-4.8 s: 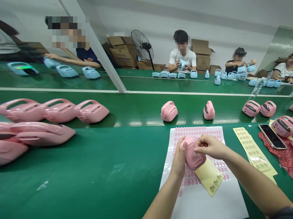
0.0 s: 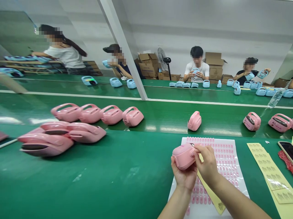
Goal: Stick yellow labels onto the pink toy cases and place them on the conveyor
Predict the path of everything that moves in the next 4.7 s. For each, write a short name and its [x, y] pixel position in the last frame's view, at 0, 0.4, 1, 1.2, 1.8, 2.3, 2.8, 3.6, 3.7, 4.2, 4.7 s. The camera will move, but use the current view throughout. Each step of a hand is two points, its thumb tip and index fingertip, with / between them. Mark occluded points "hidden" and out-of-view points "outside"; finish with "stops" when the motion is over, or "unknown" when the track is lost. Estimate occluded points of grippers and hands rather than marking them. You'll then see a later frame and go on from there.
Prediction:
pink toy case: [185, 156] [195, 158] [210, 162] [212, 164] [213, 166] [212, 166] [213, 167] [208, 165] [209, 166] [211, 164] [212, 163]
right hand: [196, 152]/[193, 148] [210, 137]/[212, 130] [213, 144]/[212, 137] [213, 155]/[210, 145] [214, 158]/[210, 148] [214, 164]/[217, 148] [216, 162]/[219, 147] [232, 184]/[232, 187] [231, 185]/[231, 187] [232, 188]/[234, 192] [230, 192]/[230, 195]

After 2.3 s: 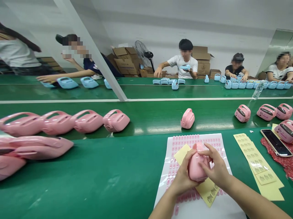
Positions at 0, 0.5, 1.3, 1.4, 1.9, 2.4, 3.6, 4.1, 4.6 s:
left hand: [202, 180]/[196, 151] [204, 180]/[198, 154] [184, 152]/[192, 149] [185, 151]/[193, 149] [187, 151]/[192, 147] [188, 152]/[193, 148] [190, 157]/[190, 147] [190, 156]/[191, 149] [184, 156]/[193, 150]
right hand: [201, 161]/[203, 145] [202, 159]/[205, 144] [221, 177]/[221, 180] [220, 178]/[219, 180] [220, 181]/[222, 184] [219, 185]/[218, 187] [201, 160]/[203, 161] [200, 157]/[202, 158] [210, 148]/[210, 143]

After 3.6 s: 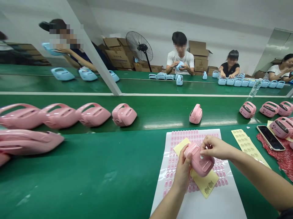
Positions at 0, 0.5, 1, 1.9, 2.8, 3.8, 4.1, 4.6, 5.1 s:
pink toy case: [200, 159] [200, 159] [197, 158] [223, 111] [226, 108] stops
pink toy case: [196, 114] [196, 114] [196, 114] [196, 114] [181, 148] [170, 150] [171, 152] [173, 153] [173, 154]
yellow label sheet: [201, 176] [201, 176] [201, 176] [193, 162] [199, 176] stops
left hand: [189, 151]/[189, 143] [189, 151]/[189, 144] [184, 150]/[191, 145] [200, 166]/[203, 160] [153, 156]/[173, 141] [154, 154]/[169, 140] [158, 154]/[171, 144] [163, 155]/[174, 145] [163, 156]/[173, 147]
right hand: [200, 154]/[202, 156] [199, 151]/[201, 153] [209, 143]/[208, 139] [222, 105]/[224, 104] [198, 128]/[192, 119] [190, 137]/[194, 129] [179, 150]/[184, 141] [182, 149]/[183, 139] [182, 149]/[184, 137]

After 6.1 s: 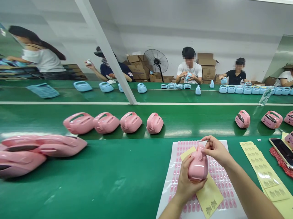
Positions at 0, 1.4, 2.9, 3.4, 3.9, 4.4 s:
left hand: [202, 178]/[193, 157] [204, 185]/[186, 160] [193, 159]/[194, 150] [194, 162]/[193, 150] [194, 161]/[194, 150] [192, 159]/[194, 151]
right hand: [201, 149]/[202, 140] [201, 148]/[201, 139] [220, 184]/[224, 183] [203, 165]/[207, 166] [203, 162]/[206, 163] [211, 154]/[210, 155]

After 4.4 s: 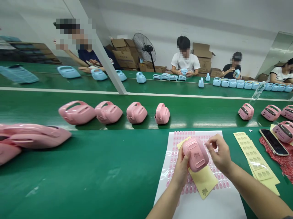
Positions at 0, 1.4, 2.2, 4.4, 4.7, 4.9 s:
pink toy case: [195, 154] [224, 112] stops
pink toy case: [162, 114] [165, 115] [178, 152] [190, 153] [189, 153] [195, 159]
yellow label sheet: [201, 176] [195, 165] [195, 172] stops
left hand: [189, 148]/[190, 141] [204, 166]/[209, 161] [151, 169]/[169, 146] unknown
right hand: [207, 143]/[206, 144] [166, 114]/[173, 106] [193, 136]/[193, 133] [194, 151]/[197, 151] [196, 143]/[197, 146] [203, 125]/[202, 124]

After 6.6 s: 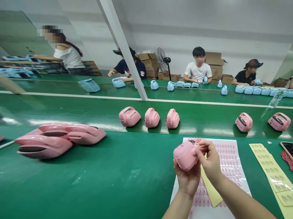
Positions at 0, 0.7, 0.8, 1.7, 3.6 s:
pink toy case: [188, 155] [179, 151] [181, 150] [210, 164] [228, 155]
left hand: [174, 159]/[192, 148] [168, 156]/[178, 144] [174, 154]/[177, 142] [212, 177]/[207, 152] unknown
right hand: [197, 150]/[199, 145] [205, 139]/[201, 135] [205, 137]/[202, 134] [212, 155]/[210, 146] [264, 174]/[270, 157]

